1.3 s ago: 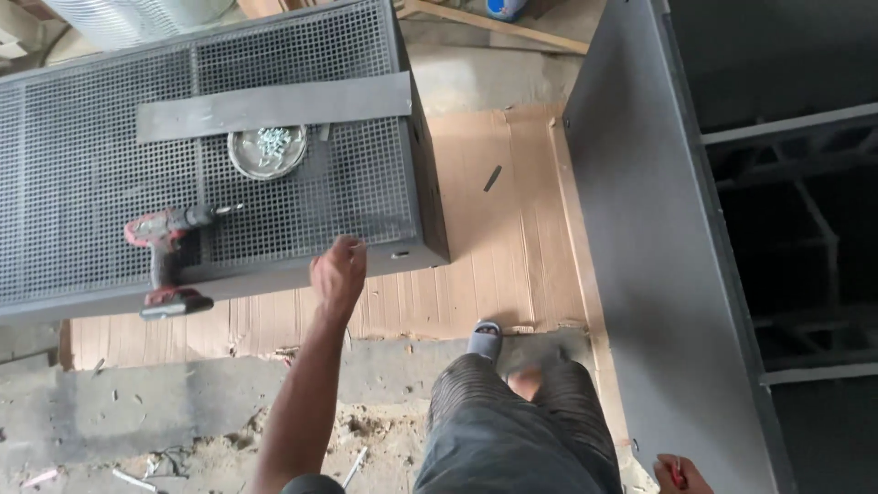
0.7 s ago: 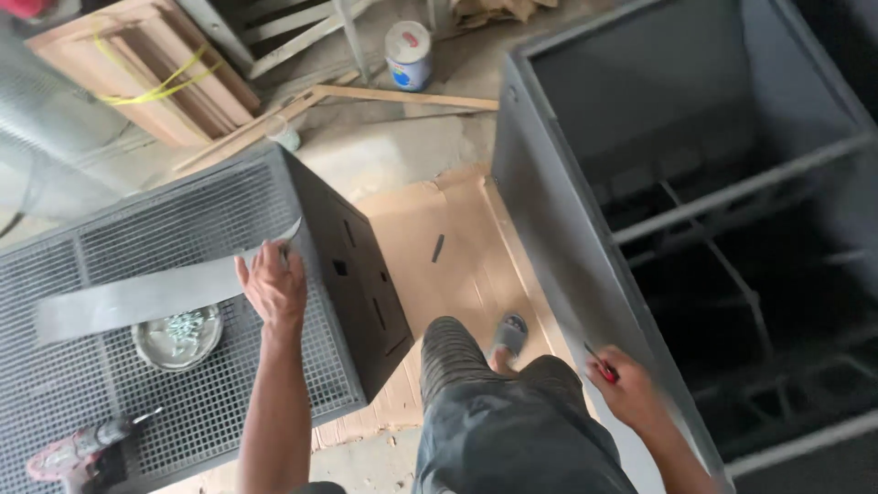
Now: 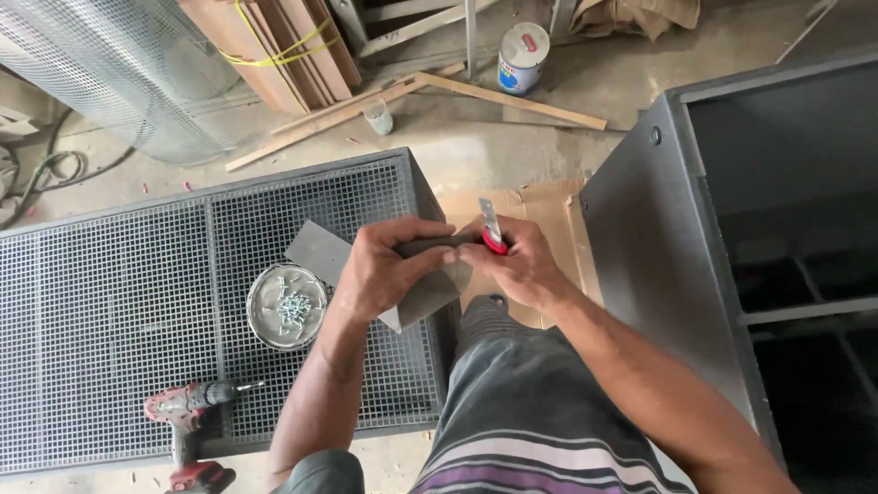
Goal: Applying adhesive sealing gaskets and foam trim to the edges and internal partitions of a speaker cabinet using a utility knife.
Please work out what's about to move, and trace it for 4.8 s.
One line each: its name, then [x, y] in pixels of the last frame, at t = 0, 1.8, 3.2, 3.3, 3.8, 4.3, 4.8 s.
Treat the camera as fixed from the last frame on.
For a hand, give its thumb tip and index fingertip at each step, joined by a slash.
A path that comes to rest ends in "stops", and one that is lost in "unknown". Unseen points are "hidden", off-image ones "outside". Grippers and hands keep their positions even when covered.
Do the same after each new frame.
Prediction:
red utility knife: [492, 235] outside outside outside outside outside outside
wide gray foam sheet: [405, 274] [464, 218] hidden hidden hidden hidden hidden
left hand: [453, 262]/[451, 234] [554, 206]/[575, 161] outside outside outside outside outside
right hand: [462, 252]/[459, 245] outside outside outside outside outside outside

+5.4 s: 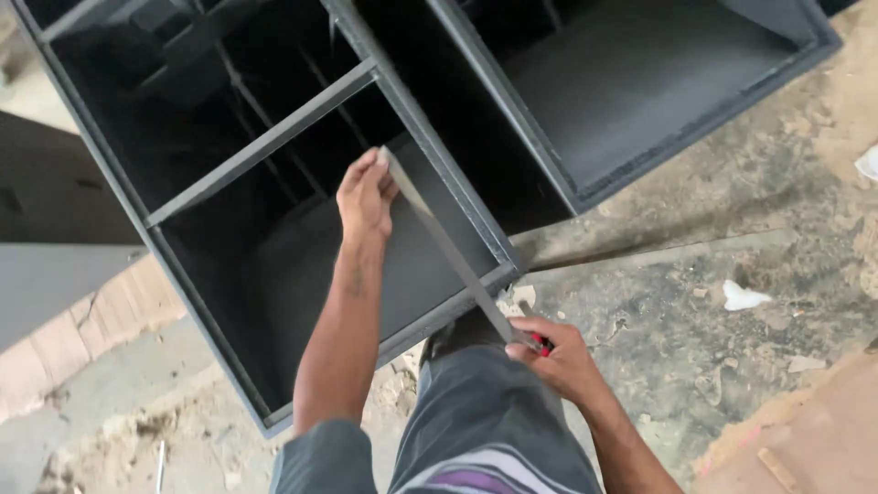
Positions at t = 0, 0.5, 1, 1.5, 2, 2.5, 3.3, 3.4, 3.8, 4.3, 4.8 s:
red utility knife: [540, 343] [515, 242] [512, 230] [510, 227] [514, 225] [509, 234] [523, 229] [521, 232] [524, 246] stops
long narrow gray foam strip: [450, 250] [438, 166] [441, 159] [439, 157] [442, 160] [439, 158] [445, 165] [445, 164] [443, 164] stops
left hand: [379, 162]/[376, 154] [371, 86]/[361, 92] [378, 79]/[368, 86] [378, 78]/[369, 86] [380, 81]/[371, 88] [381, 78]/[377, 81] [383, 86]/[379, 86] [384, 82]/[380, 85] [384, 80]/[381, 83] [390, 87]/[386, 92] [398, 98]/[395, 103]
right hand: [512, 356]/[508, 325] [485, 252]/[486, 229] [485, 240]/[485, 220] [485, 236]/[484, 217] [488, 233]/[487, 213] [484, 246]/[483, 220] [495, 245]/[493, 221] [498, 247]/[493, 223] [503, 261]/[497, 239] stops

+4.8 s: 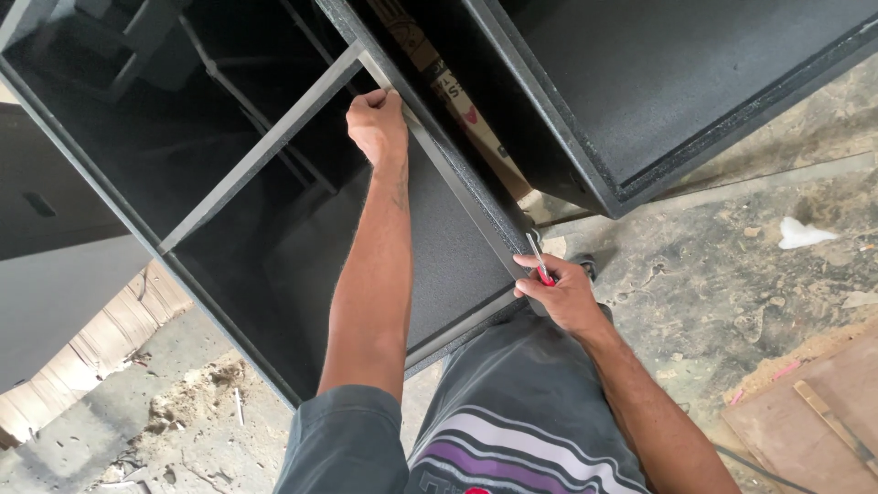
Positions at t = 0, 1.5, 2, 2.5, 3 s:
red utility knife: [542, 270] [553, 283] [557, 283] stops
long narrow gray foam strip: [449, 167] [457, 177] [460, 184] [467, 190] [473, 198]
left hand: [389, 95]/[387, 98] [434, 156]/[426, 153] [447, 173]/[438, 169] [472, 201]/[461, 197] [489, 222]/[476, 218]
right hand: [520, 288]/[514, 261] [534, 295]/[530, 274] [533, 291]/[546, 287] stops

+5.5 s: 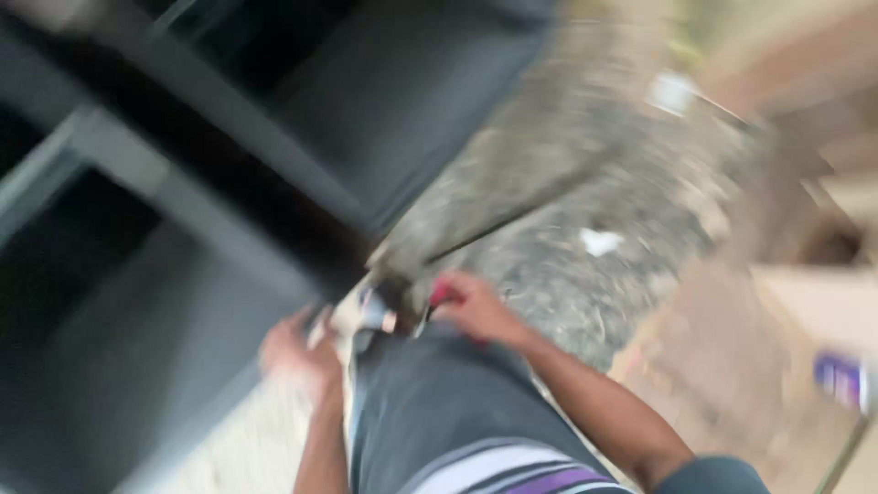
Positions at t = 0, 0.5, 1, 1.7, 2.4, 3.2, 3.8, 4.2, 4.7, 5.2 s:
red utility knife: [439, 295] [347, 256] [321, 262] [319, 262] [316, 264] [315, 261] [318, 253] [313, 264] [314, 255] [299, 236]
long narrow gray foam strip: [213, 220] [224, 263] [230, 240] [228, 236] [232, 235] [237, 236] [232, 235] [229, 237] [233, 234] [221, 230]
left hand: [325, 316]/[304, 315] [315, 316]/[310, 334] [319, 294]/[316, 305] [318, 296]/[314, 300] [317, 295]/[318, 297] [321, 298]/[324, 301] [320, 299]/[320, 299] [320, 297]/[320, 296] [322, 299]/[323, 297] [315, 310]/[306, 313]
right hand: [440, 312]/[435, 288] [373, 258]/[336, 253] [346, 238]/[314, 262] [344, 231]/[313, 261] [341, 233]/[311, 263] [342, 227]/[312, 260] [341, 218]/[315, 250] [337, 232]/[309, 264] [333, 218]/[312, 253] [337, 261]/[322, 245]

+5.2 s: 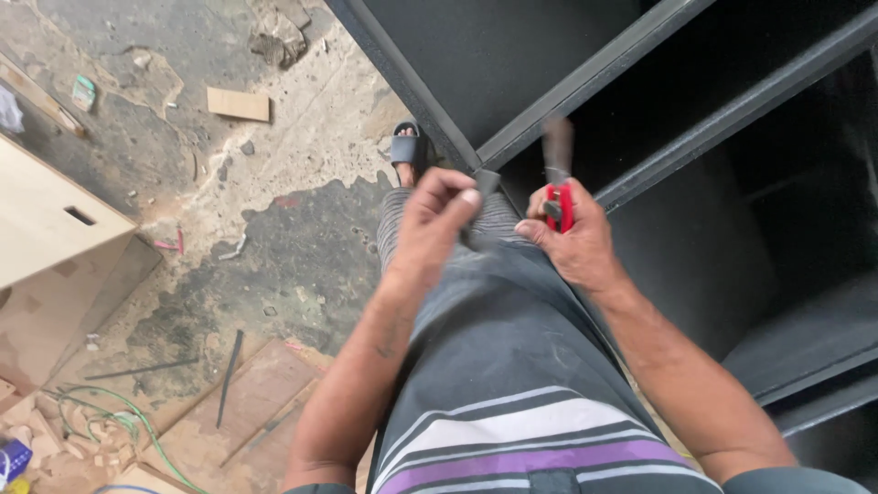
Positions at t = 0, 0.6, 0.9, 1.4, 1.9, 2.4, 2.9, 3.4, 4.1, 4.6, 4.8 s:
red utility knife: [558, 192] [615, 247] [626, 263] [633, 194] outside outside outside hidden outside outside outside
short narrow gray foam strip: [476, 209] [538, 252] [542, 273] [522, 201] [169, 18] outside hidden hidden hidden outside outside
left hand: [474, 196]/[473, 183] [481, 159]/[484, 142] [475, 159]/[478, 146] [471, 213]/[482, 222] [108, 100]/[141, 109] outside unknown
right hand: [516, 226]/[539, 212] [537, 252]/[571, 256] [548, 260]/[583, 265] [537, 188]/[584, 201] outside outside outside unknown

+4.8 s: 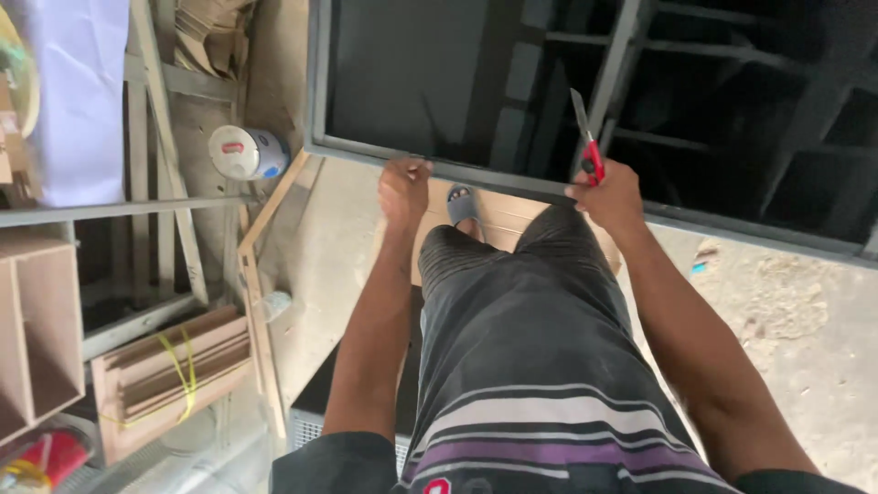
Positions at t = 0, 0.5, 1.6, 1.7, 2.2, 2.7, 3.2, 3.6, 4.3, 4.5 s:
red utility knife: [590, 148] [597, 152] [441, 134] [441, 133] [438, 134] [434, 136] [463, 142] [570, 152] [579, 160] [580, 158]
short narrow gray foam strip: [497, 178] [495, 178] [426, 158] [427, 159] [427, 160] [432, 163] [449, 167] [484, 172] [491, 176] [493, 175]
left hand: [427, 162]/[423, 165] [422, 165]/[418, 164] [394, 150]/[405, 144] [395, 150]/[406, 148] [405, 151]/[413, 147] [415, 159]/[416, 153] stops
right hand: [574, 190]/[580, 181] [571, 196]/[577, 189] [447, 163]/[446, 158] [447, 164]/[445, 158] [446, 162]/[445, 157] [444, 163]/[446, 161] [474, 180]/[479, 172] [556, 186]/[563, 182] [563, 194]/[570, 184] [565, 194]/[570, 185]

